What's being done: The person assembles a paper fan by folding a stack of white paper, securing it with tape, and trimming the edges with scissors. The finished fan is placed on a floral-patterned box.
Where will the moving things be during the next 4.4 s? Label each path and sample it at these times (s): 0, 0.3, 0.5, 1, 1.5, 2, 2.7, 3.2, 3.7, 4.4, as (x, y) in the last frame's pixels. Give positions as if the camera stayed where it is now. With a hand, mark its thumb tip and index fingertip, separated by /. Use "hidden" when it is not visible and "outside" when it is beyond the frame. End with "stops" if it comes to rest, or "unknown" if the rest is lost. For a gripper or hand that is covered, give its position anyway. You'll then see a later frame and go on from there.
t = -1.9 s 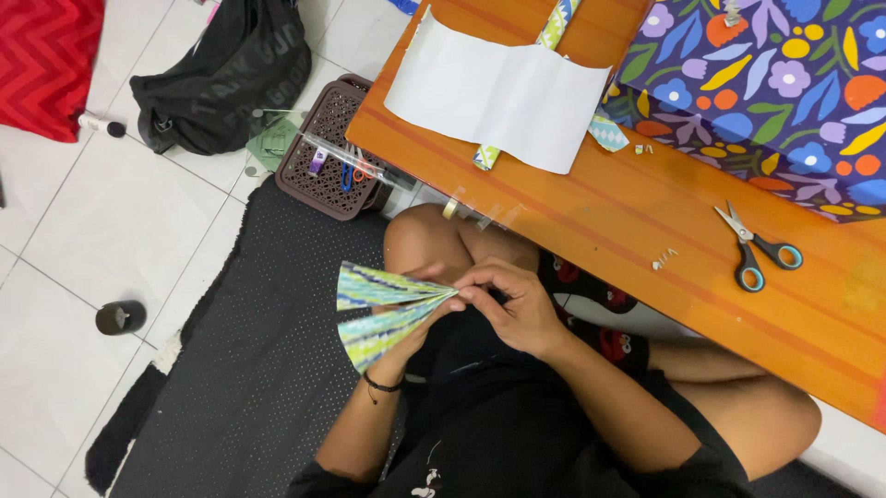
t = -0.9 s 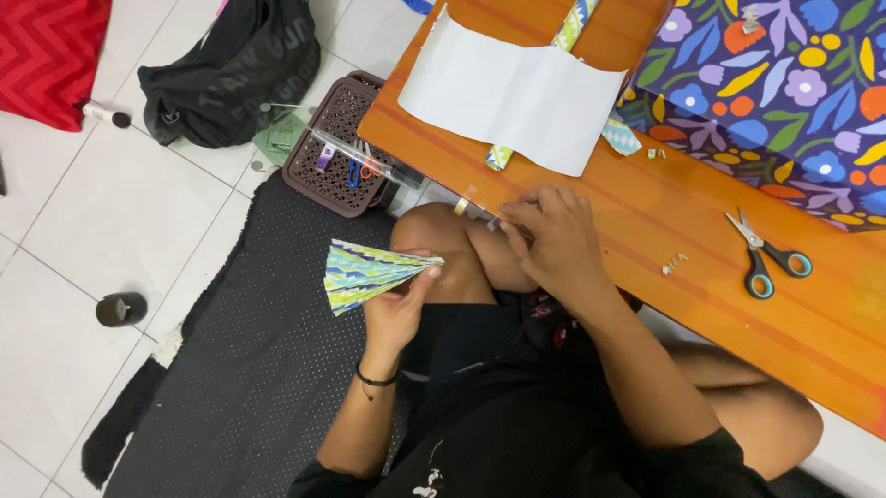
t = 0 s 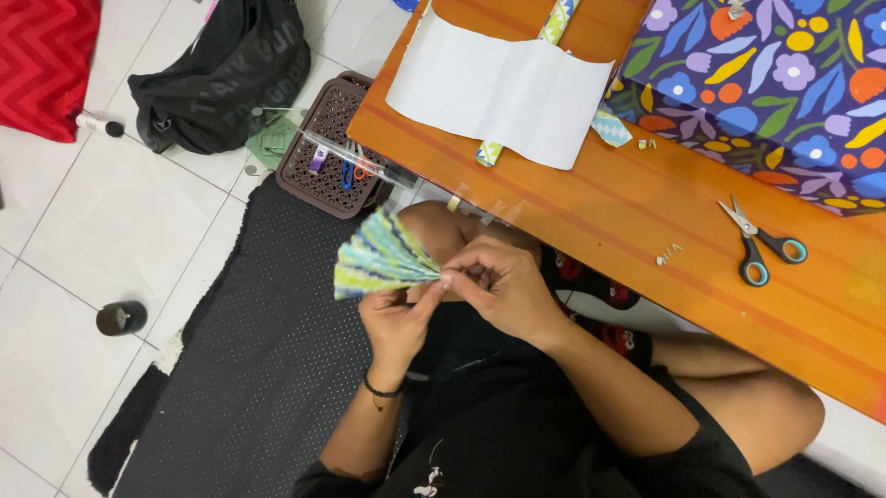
pleated paper fan, green-blue patterned with white back: (386, 260) (422, 228) (437, 224) (465, 234) (474, 235) (466, 242) (456, 258) (454, 259) (440, 255) (440, 252)
left hand: (443, 282)/(435, 270) (450, 286)/(448, 268) (454, 290)/(452, 271) (453, 291)/(463, 276) (451, 288)/(464, 271) (443, 282)/(460, 279) (452, 297)/(445, 272) (452, 297)/(449, 268) (450, 286)/(440, 264) (449, 303)/(453, 280)
right hand: (448, 280)/(448, 274) (452, 276)/(449, 255) (458, 275)/(454, 256) (475, 255)/(467, 236) (482, 255)/(480, 242) (477, 256)/(476, 244) (474, 266)/(472, 252) (463, 276)/(458, 259) (492, 279)/(465, 268) (466, 285)/(475, 264)

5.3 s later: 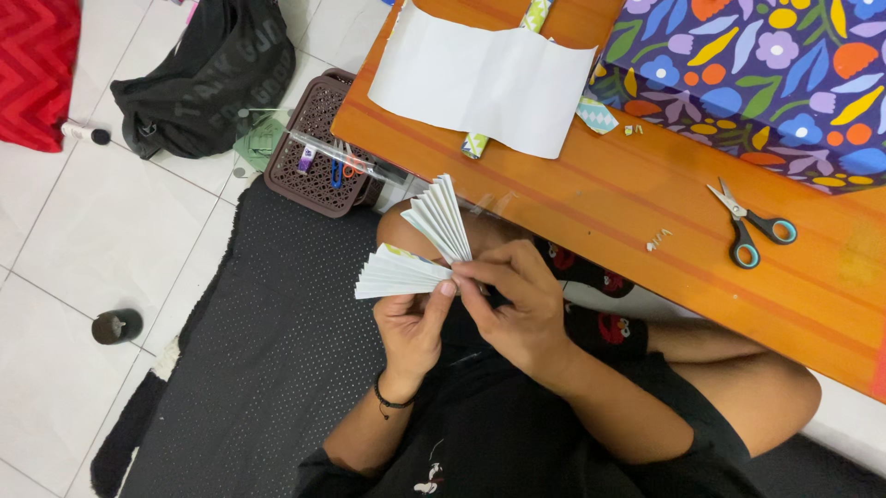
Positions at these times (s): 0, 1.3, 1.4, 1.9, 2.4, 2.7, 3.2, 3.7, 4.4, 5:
pleated paper fan, green-blue patterned with white back: (422, 252) (432, 261) (435, 267) (444, 299) (452, 287) (444, 272) (435, 276) (434, 279) (390, 280) (419, 279)
strip of clear tape: hidden hidden hidden (479, 204) (479, 204) (483, 195) (486, 195) (499, 191) (472, 213) (428, 283)
left hand: (447, 287)/(447, 273) (416, 297)/(428, 270) (419, 295)/(431, 268) (425, 306)/(431, 294) (427, 295)/(439, 287) (409, 278)/(425, 268) (401, 285)/(413, 276) (410, 289)/(414, 283) (372, 286)/(369, 280) (400, 285)/(405, 275)
right hand: (461, 278)/(460, 261) (468, 282)/(471, 283) (466, 286)/(468, 282) (466, 307)/(471, 300) (477, 290)/(476, 282) (498, 196)/(498, 189) (495, 194)/(501, 192) (503, 184)/(507, 181) (479, 213)/(471, 217) (434, 296)/(437, 291)

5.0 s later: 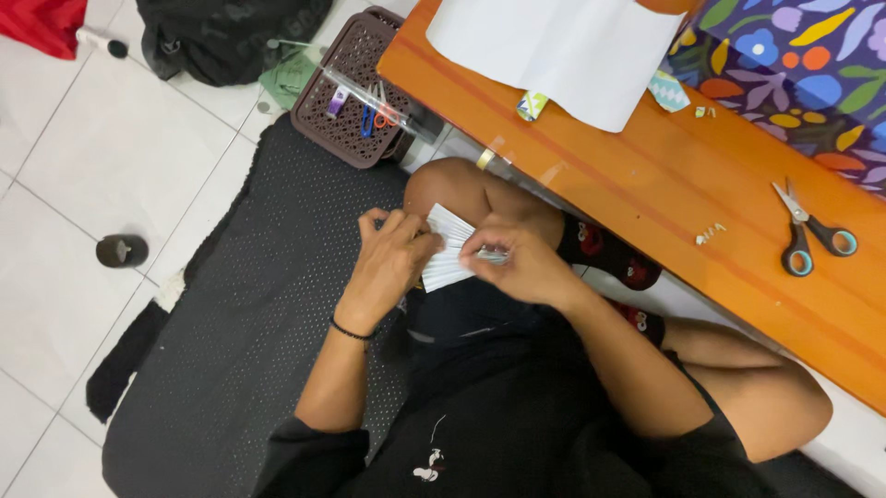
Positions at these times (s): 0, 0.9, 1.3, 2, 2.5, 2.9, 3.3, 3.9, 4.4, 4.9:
pleated paper fan, green-blue patterned with white back: (453, 249) (450, 248) (449, 247) (684, 203) (717, 191) (707, 194) (705, 191) (710, 187) (703, 188) (703, 186)
left hand: (432, 253)/(438, 243) (441, 251)/(445, 236) (432, 257)/(442, 243) (637, 194)/(640, 195) (682, 189)/(714, 170) (681, 196)/(703, 174) (680, 191)/(693, 178) (680, 184)/(688, 179) stops
right hand: (465, 269)/(469, 264) (474, 260)/(478, 257) (471, 264)/(476, 260) (740, 218)/(756, 211) (749, 209)/(765, 201) (728, 208)/(738, 199) (731, 213)/(741, 205) (732, 219)/(747, 213) (722, 211)/(738, 209) (723, 207)/(740, 210)

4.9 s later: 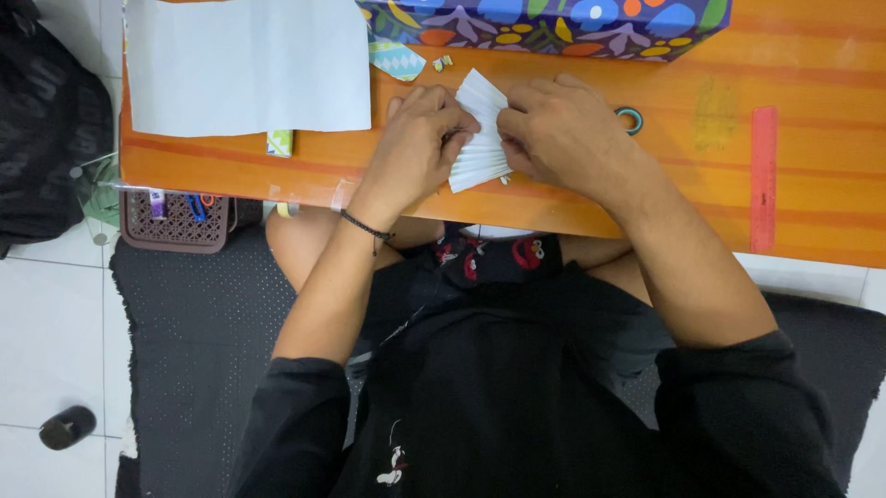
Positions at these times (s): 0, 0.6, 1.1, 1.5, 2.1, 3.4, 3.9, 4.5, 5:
right hand: (510, 143)/(522, 140) (517, 136)/(525, 126) (508, 140)/(517, 135) (507, 134)/(516, 129) (508, 135)/(514, 128) (501, 150)/(500, 134) stops

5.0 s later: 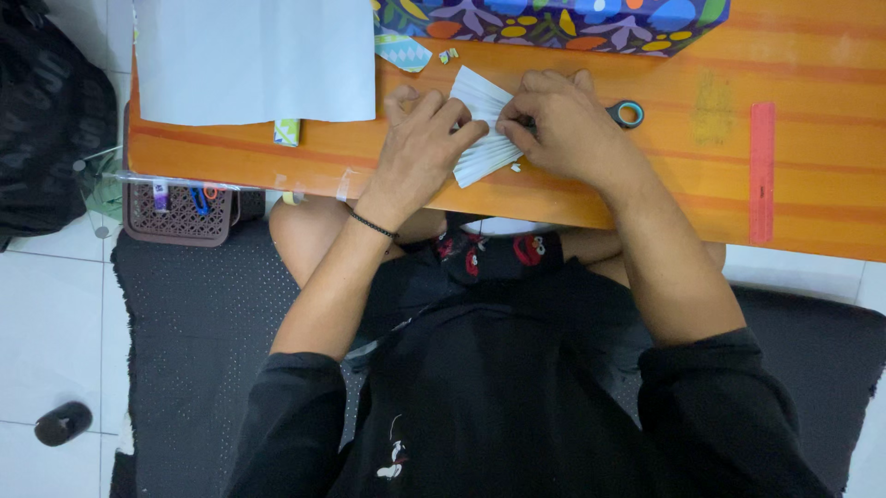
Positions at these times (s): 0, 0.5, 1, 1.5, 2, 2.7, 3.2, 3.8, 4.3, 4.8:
pleated paper fan, green-blue patterned with white back: (486, 127) (486, 127) (481, 129) (484, 132) (527, 7) outside outside outside outside outside
small folded paper scrap: hidden hidden hidden hidden outside outside outside outside (474, 109) (474, 109)
left hand: (466, 135)/(482, 130) (467, 137)/(481, 128) (476, 134)/(473, 129) (467, 135)/(471, 136) (382, 56)/(366, 10) outside (484, 97)/(486, 83) (414, 22)/outside (471, 101)/(444, 58) (396, 25)/(401, 20)
right hand: (504, 135)/(508, 130) (505, 134)/(510, 132) (493, 140)/(492, 130) (504, 126)/(508, 121) (566, 44)/(577, 42) (562, 33)/outside outside outside outside (408, 22)/(408, 3)

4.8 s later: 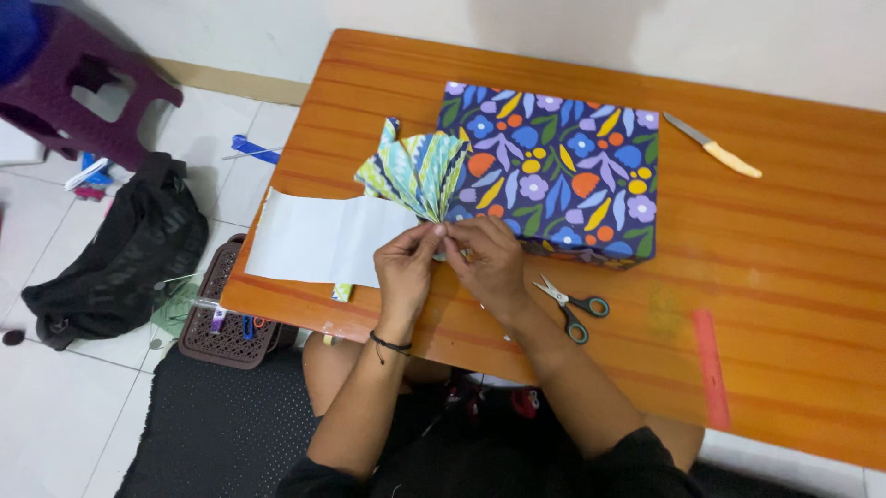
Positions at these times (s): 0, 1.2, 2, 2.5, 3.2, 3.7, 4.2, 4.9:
pleated paper fan, green-blue patterned with white back: (418, 174) (459, 181) (461, 187) (458, 185) (462, 185) (465, 197) (462, 186) (459, 169)
left hand: (438, 231)/(441, 226) (427, 219)/(422, 210) (424, 223)/(408, 178) (433, 220)/(428, 213) (441, 228)/(430, 207) (434, 227)/(425, 205) (363, 261)/(354, 246) (426, 217)/(423, 212)
right hand: (447, 237)/(449, 228) (583, 239)/(583, 231) (449, 226)/(442, 196) (451, 216)/(446, 201) (476, 215)/(471, 209) (461, 230)/(463, 217) (460, 212)/(461, 207) (495, 206)/(507, 192)

